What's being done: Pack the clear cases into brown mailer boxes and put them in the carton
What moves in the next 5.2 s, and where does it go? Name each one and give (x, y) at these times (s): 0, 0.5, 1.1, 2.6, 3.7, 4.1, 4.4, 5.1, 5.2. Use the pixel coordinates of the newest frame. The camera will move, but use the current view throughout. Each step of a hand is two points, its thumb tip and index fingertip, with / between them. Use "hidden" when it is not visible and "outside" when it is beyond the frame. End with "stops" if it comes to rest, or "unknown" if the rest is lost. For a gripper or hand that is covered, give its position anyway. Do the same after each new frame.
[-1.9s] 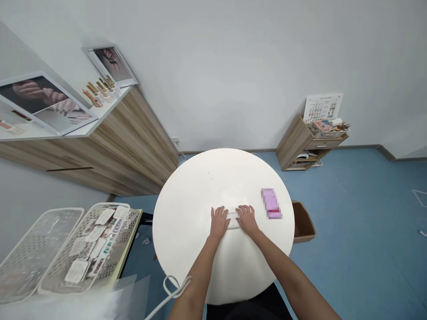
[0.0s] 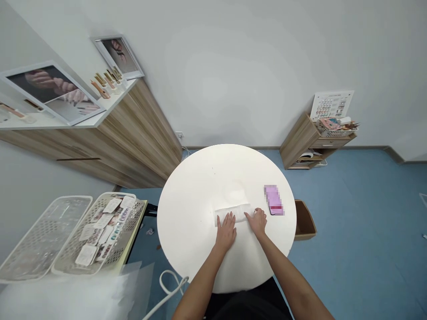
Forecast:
case wrapped in white foam sheet: (233, 212) (227, 212) (225, 217) (234, 206) (235, 195) stops
left hand: (234, 228)/(238, 215) (233, 229)/(237, 217) (219, 222)/(216, 223) (230, 211)/(233, 202) (231, 213)/(232, 199) (168, 274)/(171, 262) outside outside outside
right hand: (247, 211)/(253, 208) (237, 217)/(235, 210) (228, 231)/(230, 214) (238, 209)/(236, 207) (241, 207)/(235, 197) (203, 227)/(198, 224) outside outside outside

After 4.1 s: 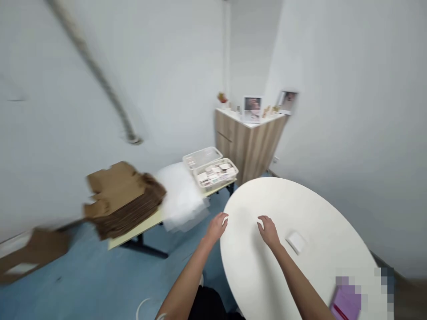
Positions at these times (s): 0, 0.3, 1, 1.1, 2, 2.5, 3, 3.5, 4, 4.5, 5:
brown cardboard mailer box: (115, 188) (115, 188) (110, 194) (113, 194) (96, 187) (95, 186) (87, 192) (202, 169) (268, 226) (265, 235) (266, 235)
left hand: (226, 221)/(230, 217) (141, 229)/(148, 223) (109, 221)/(110, 213) (106, 224)/(106, 214) (93, 220)/(70, 215) (111, 221)/(104, 208) (112, 220)/(113, 207) (184, 187)/(181, 170) (253, 230)/(258, 231) (246, 242)/(246, 248) (254, 256)/(262, 258)
right hand: (259, 223)/(256, 218) (193, 214)/(192, 215) (122, 217)/(120, 210) (121, 217)/(121, 210) (104, 198)/(109, 200) (103, 196)/(108, 199) (91, 179)/(97, 181) (212, 175)/(210, 174) (266, 237)/(263, 239) (269, 266)/(265, 268) (266, 267)/(264, 268)

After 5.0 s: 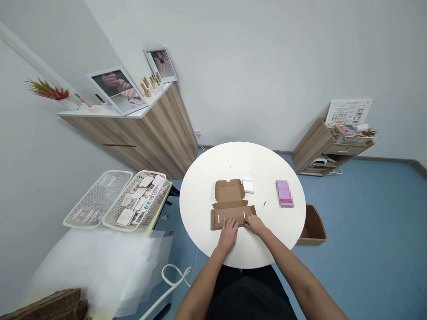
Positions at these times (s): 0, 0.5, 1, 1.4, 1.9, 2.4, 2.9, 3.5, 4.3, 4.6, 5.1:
left hand: (234, 228)/(239, 223) (233, 229)/(241, 225) (237, 222)/(238, 202) (238, 224)/(238, 202) (241, 226)/(235, 203) (241, 227)/(233, 204) (242, 226)/(233, 203) (238, 230)/(233, 205) (219, 225)/(213, 208) (212, 224)/(216, 211) (218, 225)/(216, 210)
right hand: (246, 225)/(245, 227) (242, 197)/(243, 195) (242, 202)/(243, 201) (253, 203)/(252, 203) (256, 212)/(255, 216) (244, 216)/(247, 217) (248, 215)/(247, 215) (241, 232)/(232, 207) stops

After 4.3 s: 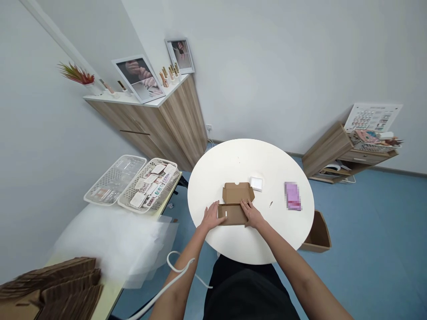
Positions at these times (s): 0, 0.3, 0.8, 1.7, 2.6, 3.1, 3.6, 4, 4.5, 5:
case wrapped in white foam sheet: (256, 183) (256, 183) (256, 183) (256, 183) (254, 182) (256, 182) (243, 205) stops
brown cardboard mailer box: (236, 205) (235, 205) (236, 205) (237, 202) (234, 187) (234, 187) (243, 191) (246, 194) (247, 193) (249, 205)
left hand: (224, 218)/(219, 201) (217, 216)/(222, 204) (223, 218)/(222, 203) (224, 211)/(226, 208) (232, 203)/(224, 188) (234, 204)/(227, 188) (244, 211)/(237, 193) (234, 198)/(228, 189) (234, 184)/(229, 178) (235, 207)/(239, 196)
right hand: (246, 228)/(240, 201) (246, 229)/(239, 202) (246, 228)/(239, 202) (245, 227)/(238, 201) (254, 184)/(260, 177) (259, 180)/(258, 182) (245, 204)/(249, 205) (260, 188)/(262, 190) (257, 180)/(258, 178) (264, 203)/(258, 194)

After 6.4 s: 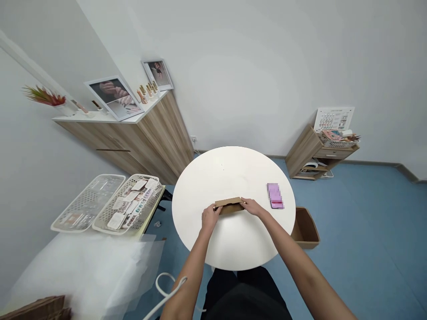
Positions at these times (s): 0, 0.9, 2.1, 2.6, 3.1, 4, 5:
brown cardboard mailer box: (230, 206) (226, 195) (273, 218) (376, 256) (345, 220) (300, 231) hidden
left hand: (220, 206)/(219, 206) (213, 194)/(214, 192) (259, 217)/(267, 209) (344, 254)/(349, 245) (317, 229)/(312, 219) (295, 231)/(296, 231) (328, 242)/(326, 236)
right hand: (240, 203)/(238, 202) (236, 192)/(236, 193) (280, 224)/(276, 215) (379, 264)/(373, 250) (349, 228)/(341, 220) (302, 235)/(298, 231) (332, 232)/(326, 232)

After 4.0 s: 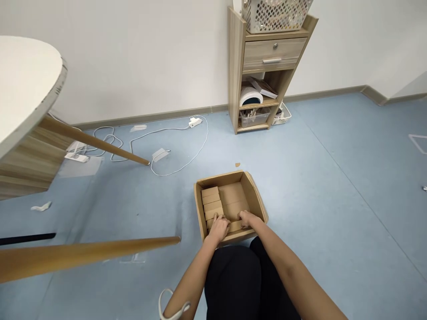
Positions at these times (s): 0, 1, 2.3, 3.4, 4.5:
right hand: (244, 229)/(239, 222) (223, 302)/(203, 298) unknown

